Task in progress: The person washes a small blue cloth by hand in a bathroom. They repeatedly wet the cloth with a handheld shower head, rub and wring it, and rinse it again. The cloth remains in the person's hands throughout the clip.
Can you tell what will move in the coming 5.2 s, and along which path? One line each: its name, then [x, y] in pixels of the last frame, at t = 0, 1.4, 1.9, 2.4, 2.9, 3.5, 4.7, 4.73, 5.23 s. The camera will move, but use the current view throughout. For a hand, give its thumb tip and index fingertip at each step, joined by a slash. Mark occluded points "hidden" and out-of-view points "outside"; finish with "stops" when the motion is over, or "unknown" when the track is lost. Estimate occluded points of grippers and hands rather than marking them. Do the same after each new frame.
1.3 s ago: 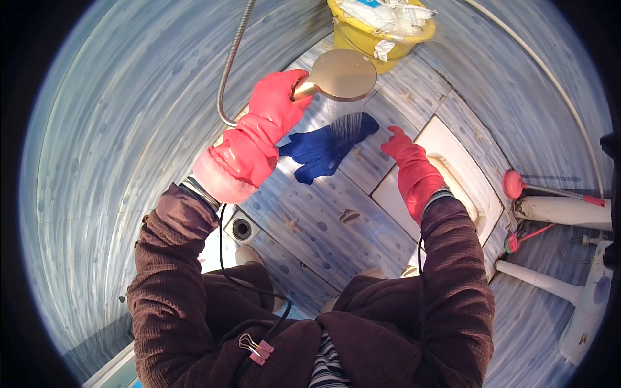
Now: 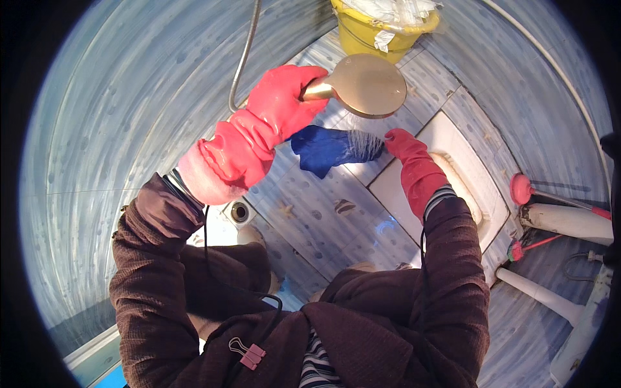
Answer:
gold handheld shower head: [361, 86] [312, 83] [320, 92] [322, 90] [319, 93] [325, 93] [318, 78] [321, 78] [318, 67]
dark blue cloth: [332, 148] [327, 149] [315, 155] [314, 154] [330, 154] [332, 154] [331, 169] [333, 170] [370, 125]
left hand: [324, 97]/[324, 76] [278, 103]/[275, 82] [283, 105]/[283, 86] [286, 105]/[286, 89] [285, 107]/[283, 90] [283, 105]/[282, 85] [284, 98]/[280, 79] [284, 98]/[280, 78] [285, 93]/[277, 70]
right hand: [387, 142]/[387, 135] [383, 140]/[381, 135] [354, 149]/[355, 141] [347, 149]/[357, 138] [371, 143]/[387, 138] [368, 142]/[384, 139] [353, 163]/[357, 156] [350, 163]/[353, 157] [412, 96]/[414, 98]

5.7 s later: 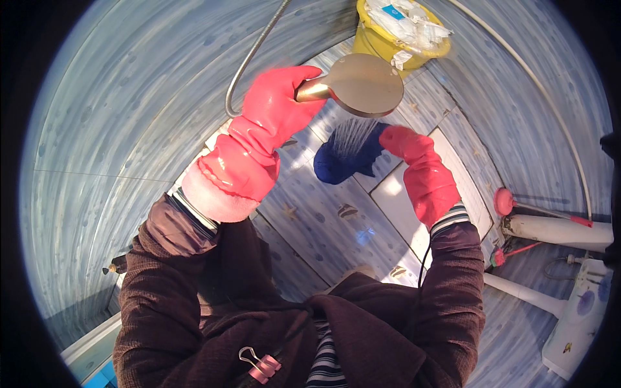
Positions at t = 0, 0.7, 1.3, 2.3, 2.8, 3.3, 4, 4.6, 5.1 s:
gold handheld shower head: [358, 85] [356, 108] [355, 113] [357, 42] [350, 43] [359, 48] [365, 51] [378, 57] [371, 56]
left hand: [324, 97]/[317, 75] [317, 112]/[320, 97] [320, 116]/[319, 99] [322, 67]/[314, 49] [315, 69]/[310, 47] [318, 76]/[310, 51] [325, 77]/[313, 50] [339, 79]/[332, 52] [331, 75]/[324, 52]
right hand: [380, 143]/[383, 142] [362, 178]/[363, 176] [361, 177]/[365, 177] [345, 184]/[347, 181] [318, 208]/[319, 203] [314, 212]/[315, 207] [316, 209]/[318, 204] [327, 208]/[329, 204] [323, 212]/[325, 208]

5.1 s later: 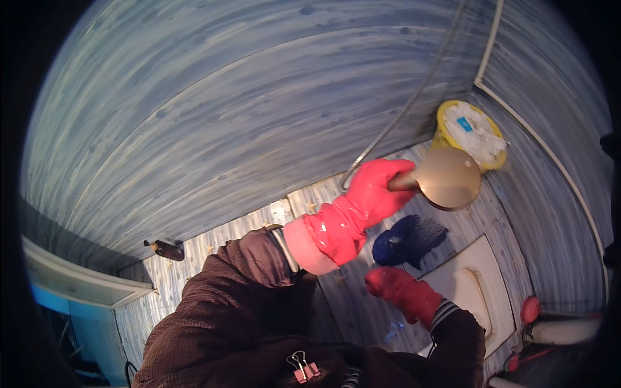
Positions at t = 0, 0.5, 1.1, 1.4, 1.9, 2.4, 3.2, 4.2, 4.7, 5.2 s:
gold handheld shower head: [443, 178] [437, 160] [452, 169] [449, 163] [450, 163] [451, 162] [445, 164] [412, 205] [422, 188] [433, 167]
dark blue cloth: [408, 242] [408, 242] [408, 242] [408, 242] [408, 242] [408, 242] [408, 242] [408, 246] [427, 235] [452, 245]
left hand: [413, 188]/[412, 167] [413, 180]/[410, 162] [429, 186]/[425, 169] [425, 183]/[420, 165] [427, 182]/[422, 164] [428, 182]/[425, 165] [420, 181]/[419, 164] [384, 203]/[390, 190] [393, 191]/[396, 176] [404, 181]/[402, 165]
right hand: [369, 292]/[372, 290] [368, 294]/[371, 291] [369, 295]/[372, 293] [369, 293]/[371, 291] [369, 294]/[370, 293] [368, 294]/[371, 291] [366, 292]/[369, 290] [418, 254]/[423, 232] [393, 236]/[399, 228] [482, 209]/[483, 201]

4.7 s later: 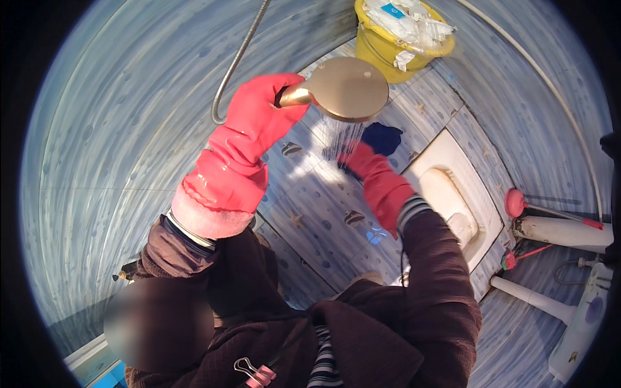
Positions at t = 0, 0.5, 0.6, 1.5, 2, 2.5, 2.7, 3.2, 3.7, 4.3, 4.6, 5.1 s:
gold handheld shower head: [343, 89] [344, 57] [345, 53] [369, 104] [370, 107] [366, 102] [366, 95] [343, 77] [332, 83] [351, 96] [359, 97] [357, 98]
dark blue cloth: [373, 144] [403, 147] [408, 152] [347, 167] [354, 174] [350, 170] [359, 164] [322, 148] [312, 152] [334, 161] [322, 162] [336, 164]
left hand: [305, 104]/[304, 86] [311, 85]/[303, 68] [311, 79]/[299, 60] [336, 116]/[331, 101] [338, 115]/[334, 100] [332, 108]/[327, 90] [332, 104]/[327, 89] [308, 89]/[305, 71] [295, 96]/[293, 77] [322, 102]/[315, 94] [321, 101]/[318, 83] [325, 104]/[321, 93]
right hand: [336, 155]/[341, 145] [430, 97]/[429, 88] [449, 90]/[444, 81] [360, 195]/[348, 179] [385, 162]/[389, 153] [373, 158]/[373, 150] [330, 175]/[329, 161] [311, 188]/[304, 174] [320, 161]/[319, 141] [389, 159]/[397, 158] [365, 162]/[367, 166] [392, 156]/[402, 153]

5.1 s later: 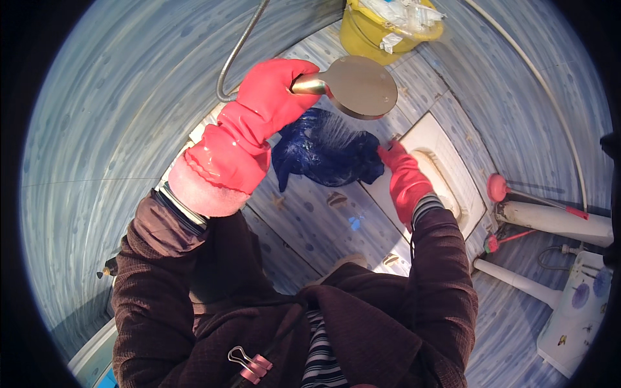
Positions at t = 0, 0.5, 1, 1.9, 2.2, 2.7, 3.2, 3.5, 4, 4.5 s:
gold handheld shower head: [354, 87] [355, 86] [354, 90] [367, 62] [380, 75] [358, 60] [357, 62] [357, 58] [349, 57] [347, 63]
left hand: [322, 91]/[318, 80] [320, 92]/[317, 80] [320, 94]/[319, 80] [338, 82]/[334, 64] [345, 90]/[339, 66] [329, 76]/[323, 61] [328, 78]/[318, 60] [327, 74]/[319, 59] [321, 74]/[312, 58] [319, 79]/[314, 65]
right hand: [378, 144]/[388, 142] [396, 119]/[402, 118] [354, 153]/[358, 150] [366, 152]/[373, 145] [331, 146]/[331, 126] [314, 153]/[318, 137] [324, 164]/[321, 146] [329, 148]/[336, 129] [336, 153]/[347, 135] [338, 142]/[346, 123]

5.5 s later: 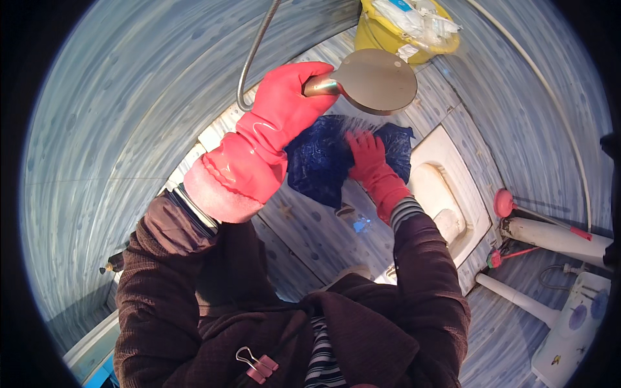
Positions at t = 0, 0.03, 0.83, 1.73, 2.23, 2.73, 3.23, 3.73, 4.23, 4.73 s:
gold handheld shower head: [370, 81] [371, 82] [365, 86] [351, 114] [327, 123] [350, 114] stops
dark blue cloth: [342, 158] [342, 158] [341, 164] [429, 142] [445, 149] [416, 171] [405, 183] [402, 173] [398, 165] [417, 185]
left hand: [337, 93]/[331, 76] [338, 93]/[332, 76] [333, 96]/[327, 77] [327, 119]/[325, 108] [320, 117]/[320, 109] [410, 148]/[424, 172] [418, 165]/[424, 175] [402, 143]/[406, 154] [411, 168]/[410, 170] [430, 182]/[429, 186]
right hand: [352, 167]/[353, 130] [349, 164]/[352, 127] [353, 166]/[346, 136] [454, 137]/[458, 112] [467, 147]/[468, 118] [433, 200]/[421, 181] [399, 214]/[399, 215] [424, 208]/[433, 191] [402, 205]/[412, 191] [387, 232]/[389, 231]

